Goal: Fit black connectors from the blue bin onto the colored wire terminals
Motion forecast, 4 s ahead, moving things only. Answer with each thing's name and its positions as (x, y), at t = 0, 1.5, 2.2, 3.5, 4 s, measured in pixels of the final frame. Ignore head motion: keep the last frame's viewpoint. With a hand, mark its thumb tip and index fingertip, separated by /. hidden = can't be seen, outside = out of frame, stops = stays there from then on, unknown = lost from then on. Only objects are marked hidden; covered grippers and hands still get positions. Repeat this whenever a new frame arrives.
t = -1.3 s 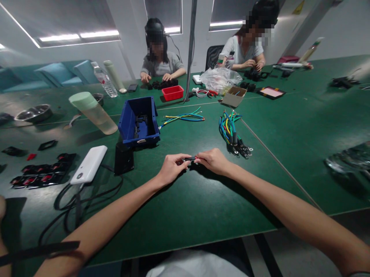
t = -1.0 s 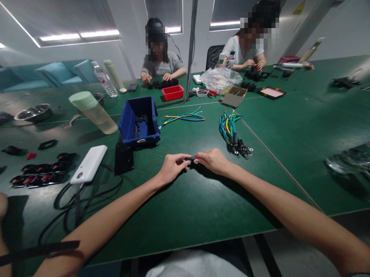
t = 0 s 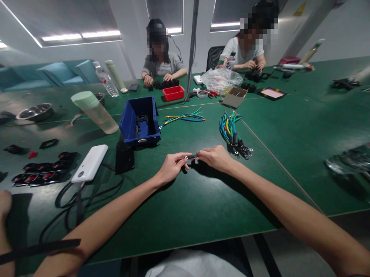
red wire with ring terminal: (197, 155) (197, 157) (197, 157) (198, 148) (198, 150)
right hand: (198, 157)/(199, 157) (197, 159)/(198, 159) (197, 159)/(199, 158) (203, 146)/(204, 141) (202, 147)/(200, 143)

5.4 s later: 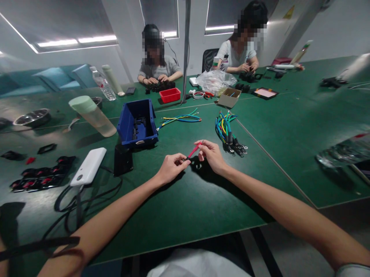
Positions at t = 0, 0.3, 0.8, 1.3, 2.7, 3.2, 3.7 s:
red wire with ring terminal: (194, 151) (195, 151) (196, 152) (196, 150) (225, 126) (249, 118) (243, 123)
black connector sleeve: (188, 158) (189, 159) (190, 160) (190, 159) (225, 140) (246, 133) (240, 137)
left hand: (190, 163)/(189, 163) (190, 163)/(190, 162) (192, 166)/(191, 164) (192, 166)/(192, 160) (144, 132)/(143, 131) (142, 117)/(145, 116) (150, 130)/(150, 126)
right hand: (199, 146)/(195, 145) (200, 145)/(196, 146) (201, 146)/(196, 146) (196, 147)/(193, 147) (220, 133)/(221, 125) (244, 124)/(246, 118) (238, 128)/(240, 126)

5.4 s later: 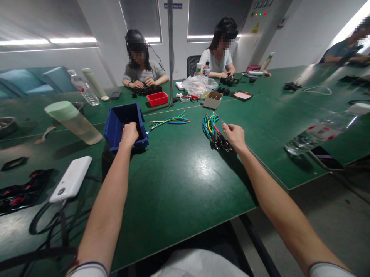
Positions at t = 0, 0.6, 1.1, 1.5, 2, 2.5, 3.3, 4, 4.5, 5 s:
red wire with ring terminal: (224, 125) (216, 130) stops
blue wire with ring terminal: (176, 121) (176, 121) (176, 121) (176, 121) (176, 121) (176, 121) (166, 125) (168, 129) stops
black connector sleeve: hidden hidden hidden hidden hidden hidden hidden (130, 111) (157, 145) (155, 148)
left hand: (135, 130)/(137, 129) (136, 127)/(133, 125) (136, 128)/(135, 126) (134, 129)/(136, 128) (135, 127)/(136, 126) (135, 130)/(137, 126) (136, 128)/(137, 124) (131, 113)/(131, 107) (160, 148)/(160, 143) (160, 149)/(156, 147)
right hand: (224, 124)/(223, 130) (209, 137)/(214, 149) (190, 147)/(199, 156) (181, 144)/(185, 147) (171, 127)/(170, 125) (171, 125)/(172, 125) (162, 127)/(167, 127) (164, 131)/(169, 132) stops

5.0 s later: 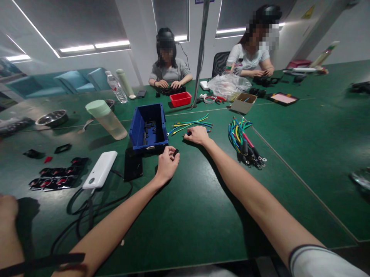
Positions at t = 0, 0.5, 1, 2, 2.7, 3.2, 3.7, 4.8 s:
blue wire with ring terminal: (189, 134) (185, 141) (187, 155) (200, 163) (201, 160) (199, 162) (199, 165) (196, 170)
black connector sleeve: (175, 152) (175, 153) (175, 154) (182, 160) (184, 159) (184, 160) (187, 163) (189, 166)
left hand: (180, 154)/(176, 152) (180, 155)/(177, 153) (179, 156)/(177, 154) (184, 162)/(187, 160) (187, 163)/(186, 159) (188, 164)/(187, 160) (190, 167)/(190, 163) (193, 170)/(193, 166)
right hand: (185, 136)/(190, 136) (185, 139)/(191, 138) (187, 147)/(194, 146) (199, 163)/(198, 161) (202, 162)/(200, 159) (201, 163)/(198, 159) (200, 165)/(197, 162) (200, 167)/(196, 165)

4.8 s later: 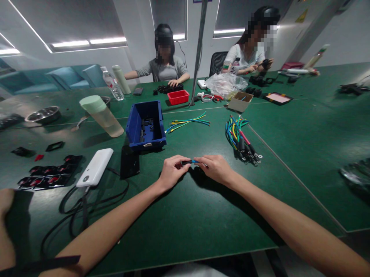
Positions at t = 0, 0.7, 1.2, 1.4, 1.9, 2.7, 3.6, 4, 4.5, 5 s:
blue wire with ring terminal: (195, 162) (194, 161) (196, 163) (198, 165) (201, 162) (201, 164) (203, 161) stops
right hand: (198, 164)/(194, 161) (197, 163)/(196, 162) (198, 164)/(197, 165) (199, 166)/(198, 168) (199, 165)/(198, 164) (199, 167)/(195, 164) (198, 165)/(201, 160) stops

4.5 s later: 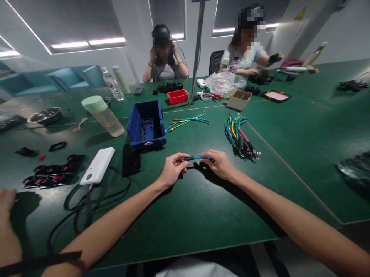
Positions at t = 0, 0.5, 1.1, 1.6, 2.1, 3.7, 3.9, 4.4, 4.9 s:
blue wire with ring terminal: (201, 157) (200, 157) (200, 155) (196, 152) (206, 151) (242, 133) (242, 132) (241, 133) hidden
left hand: (190, 163)/(190, 157) (187, 162)/(187, 156) (189, 163)/(188, 160) (185, 158)/(186, 156) (193, 162)/(194, 164) unknown
right hand: (202, 161)/(198, 158) (201, 161)/(199, 159) (203, 158)/(208, 152) (207, 153)/(211, 144) (204, 155)/(201, 148) (245, 135)/(244, 133) (244, 136)/(243, 134) (243, 136)/(242, 136) (256, 127)/(254, 126)

